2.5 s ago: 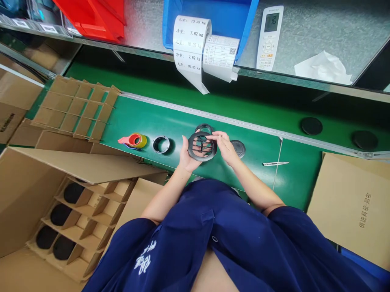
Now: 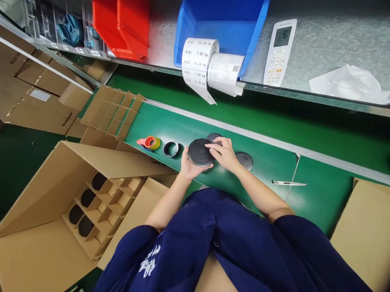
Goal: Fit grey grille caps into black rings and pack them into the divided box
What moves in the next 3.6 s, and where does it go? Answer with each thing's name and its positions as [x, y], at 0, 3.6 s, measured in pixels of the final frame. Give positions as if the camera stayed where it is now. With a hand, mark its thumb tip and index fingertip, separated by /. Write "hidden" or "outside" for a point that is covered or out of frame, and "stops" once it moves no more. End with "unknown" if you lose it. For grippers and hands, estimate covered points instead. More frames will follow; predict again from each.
grey round grille cap: [200, 152] [224, 162]
left hand: [187, 146]/[204, 145] [189, 153]/[189, 151]
right hand: [209, 152]/[204, 149] [342, 123]/[349, 126]

